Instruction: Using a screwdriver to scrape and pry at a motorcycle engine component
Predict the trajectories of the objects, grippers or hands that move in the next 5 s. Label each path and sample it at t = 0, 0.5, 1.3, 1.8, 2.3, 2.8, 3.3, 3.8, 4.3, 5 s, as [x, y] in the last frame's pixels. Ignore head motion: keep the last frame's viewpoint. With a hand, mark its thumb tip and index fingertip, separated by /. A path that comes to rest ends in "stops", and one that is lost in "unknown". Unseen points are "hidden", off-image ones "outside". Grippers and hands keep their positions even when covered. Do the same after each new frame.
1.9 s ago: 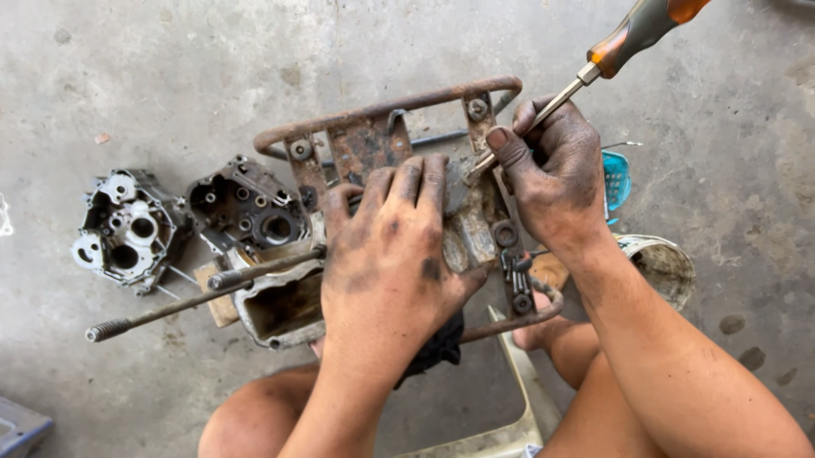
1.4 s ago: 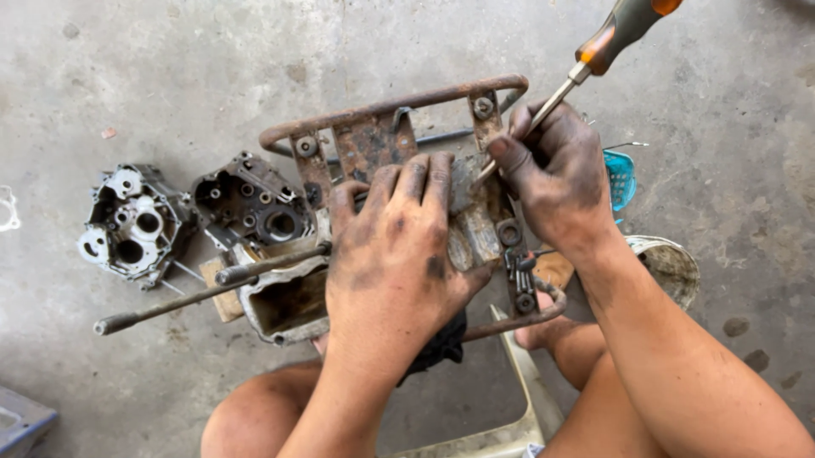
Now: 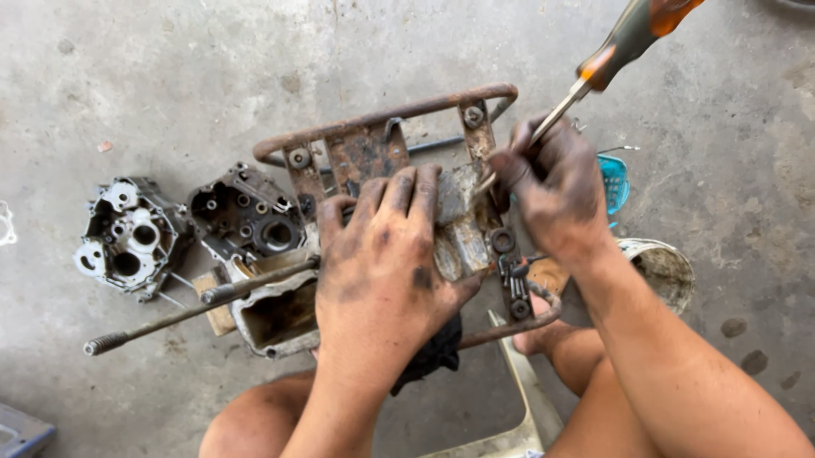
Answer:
screwdriver with orange and grey handle: [591, 78] [603, 79] [590, 52] [569, 122] [608, 116] [568, 107] [652, 98] [607, 85] [623, 132] [610, 126]
engine crankcase with two long studs: [357, 265] [359, 263] [355, 262] [355, 260] [353, 257] [353, 256] [357, 257] [345, 270] [341, 289] [340, 298]
left hand: [479, 284]/[421, 167] [479, 284]/[423, 164] [476, 278]/[420, 161] [479, 270]/[426, 166] [474, 272]/[420, 160] [473, 276]/[421, 157] [492, 281]/[421, 154] [484, 283]/[440, 167] [474, 332]/[442, 209] [485, 331]/[440, 212]
right hand: [486, 162]/[511, 153] [495, 160]/[518, 151] [497, 158]/[518, 140] [492, 201]/[507, 190] [497, 181]/[521, 176] [495, 197]/[516, 185] [524, 167]/[551, 149] [484, 149]/[515, 146] [492, 203]/[531, 191] [492, 196]/[528, 176]

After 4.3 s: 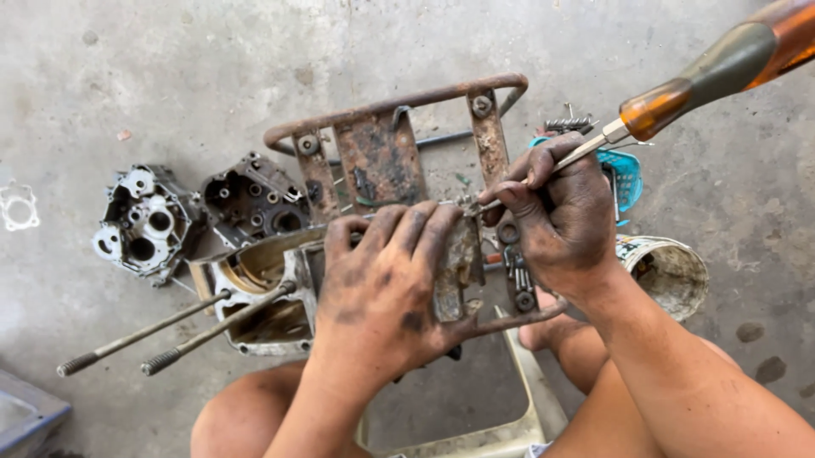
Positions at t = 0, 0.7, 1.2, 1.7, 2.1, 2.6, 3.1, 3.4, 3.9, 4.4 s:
screwdriver with orange and grey handle: [635, 120] [623, 114] [590, 76] [557, 65] [524, 84] [526, 93] [592, 102] [562, 104] [579, 102] [568, 103]
left hand: [478, 322]/[448, 199] [490, 322]/[446, 201] [490, 281]/[457, 195] [487, 277]/[456, 191] [491, 279]/[455, 192] [487, 278]/[457, 198] [485, 281]/[455, 195] [487, 277]/[455, 196] [482, 277]/[453, 190] [483, 286]/[453, 199]
right hand: [499, 193]/[539, 181] [499, 185]/[536, 166] [487, 171]/[508, 154] [474, 180]/[500, 159] [481, 206]/[497, 189] [473, 217]/[492, 199] [496, 197]/[529, 187] [488, 217]/[509, 199] [490, 201]/[518, 192] [486, 209]/[515, 194]

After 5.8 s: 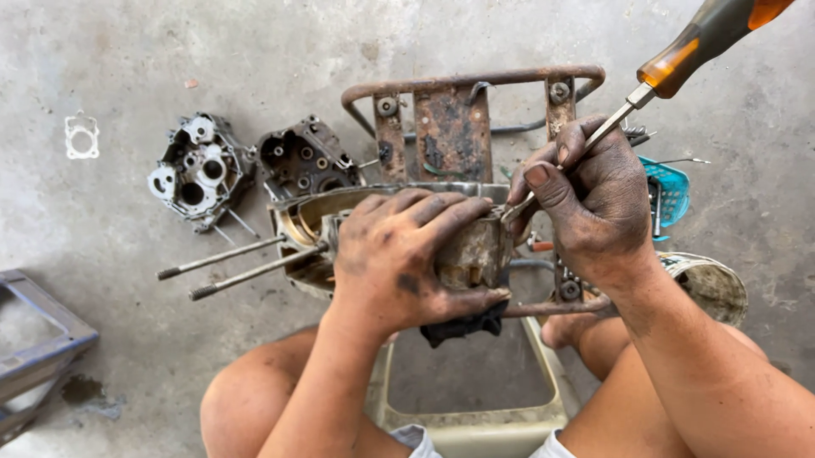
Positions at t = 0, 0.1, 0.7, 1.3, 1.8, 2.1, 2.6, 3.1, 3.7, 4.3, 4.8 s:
screwdriver with orange and grey handle: [656, 81] [657, 92] [666, 139] [690, 138] [673, 137] [667, 120] [659, 111] [632, 121] [620, 147] [616, 141] [638, 113]
left hand: [505, 296]/[486, 199] [506, 292]/[484, 202] [501, 294]/[487, 202] [500, 291]/[485, 197] [500, 291]/[484, 198] [511, 293]/[471, 203] [482, 195]/[464, 198] [469, 192]/[449, 196] [462, 194]/[446, 194] [466, 192]/[449, 193] [463, 193]/[443, 187]
right hand: [532, 178]/[567, 160] [533, 179]/[565, 160] [513, 201]/[556, 192] [527, 184]/[569, 182] [520, 183]/[559, 183] [529, 196]/[565, 177] [525, 182]/[560, 168] [510, 201]/[547, 187] [500, 207]/[530, 200] [492, 212]/[523, 202] [506, 188]/[547, 178]

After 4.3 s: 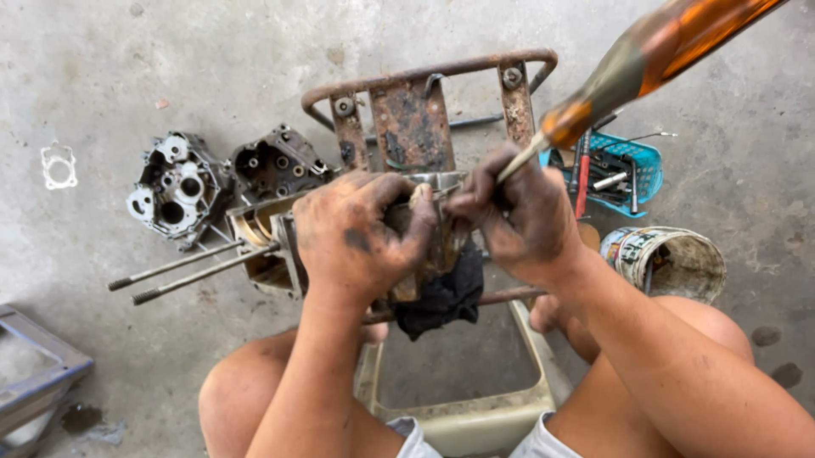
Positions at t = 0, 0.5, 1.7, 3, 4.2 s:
screwdriver with orange and grey handle: [558, 129] [574, 100] [573, 104] [593, 90] [573, 95]
left hand: [421, 190]/[407, 193] [418, 190]/[402, 187] [424, 204]/[404, 197] [465, 256]/[426, 203] [445, 221]/[415, 195]
right hand: [451, 207]/[478, 194] [463, 182]/[498, 169] [470, 184]/[492, 165] [478, 176]/[511, 159] [462, 191]/[494, 176]

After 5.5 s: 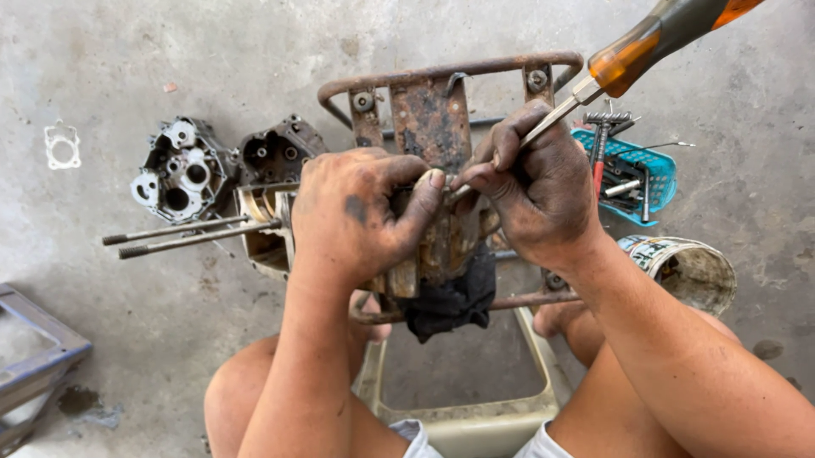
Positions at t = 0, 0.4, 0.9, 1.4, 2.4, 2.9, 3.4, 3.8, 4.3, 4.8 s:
screwdriver with orange and grey handle: [606, 75] [588, 76] [628, 70] [619, 98] [645, 147] [649, 163] [660, 170] [684, 161] [702, 146] [702, 142]
engine crankcase with two long studs: [368, 230] [369, 229] [366, 229] [365, 230] [373, 234] [374, 239] [372, 236] [391, 232] [398, 229] [395, 227]
left hand: [432, 179]/[419, 180] [423, 173]/[414, 184] [431, 174]/[421, 185] [428, 179]/[419, 191] [453, 204]/[451, 189] [505, 256]/[473, 188] [466, 299]/[466, 191] [516, 264]/[437, 203] [518, 250]/[447, 201] [520, 244]/[450, 197]
right hand: [473, 174]/[507, 162] [466, 181]/[498, 167] [483, 147]/[516, 143] [472, 162]/[503, 160] [628, 108]/[546, 194] [651, 106]/[591, 184] [670, 125]/[603, 187] [697, 112]/[626, 177] [714, 98]/[647, 167] [708, 92]/[645, 160]

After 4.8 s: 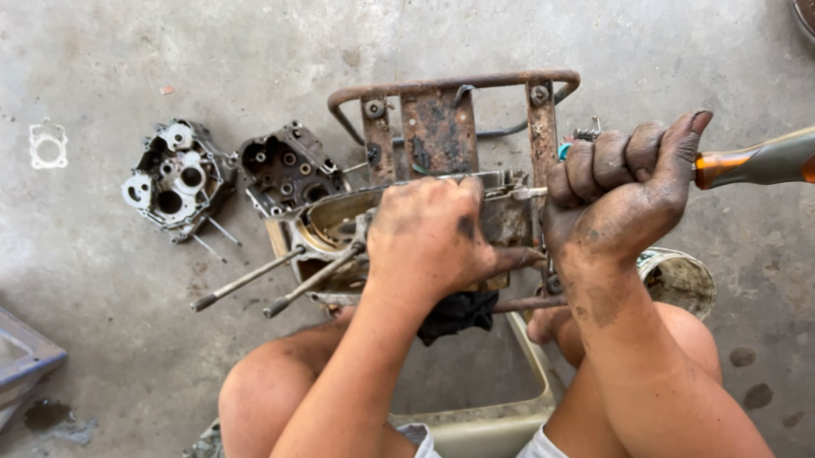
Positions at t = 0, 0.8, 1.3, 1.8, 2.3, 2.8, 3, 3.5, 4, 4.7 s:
screwdriver with orange and grey handle: [705, 170] [661, 172] [631, 181] [609, 112] [617, 103] [628, 101] [629, 111] [631, 83] [613, 100] [619, 99]
left hand: [528, 257]/[462, 211] [494, 272]/[434, 213] [482, 239]/[441, 211] [486, 234]/[449, 211] [498, 240]/[453, 207] [503, 242]/[456, 203] [491, 238]/[454, 207] [505, 251]/[455, 208] [498, 239]/[454, 204] [505, 240]/[455, 210]
right hand: [714, 128]/[652, 184] [650, 132]/[604, 196] [607, 143]/[573, 206] [588, 87]/[568, 159] [608, 91]/[578, 157] [610, 91]/[585, 160] [616, 95]/[589, 164] [614, 67]/[591, 141] [583, 102]/[574, 170] [599, 84]/[583, 157]

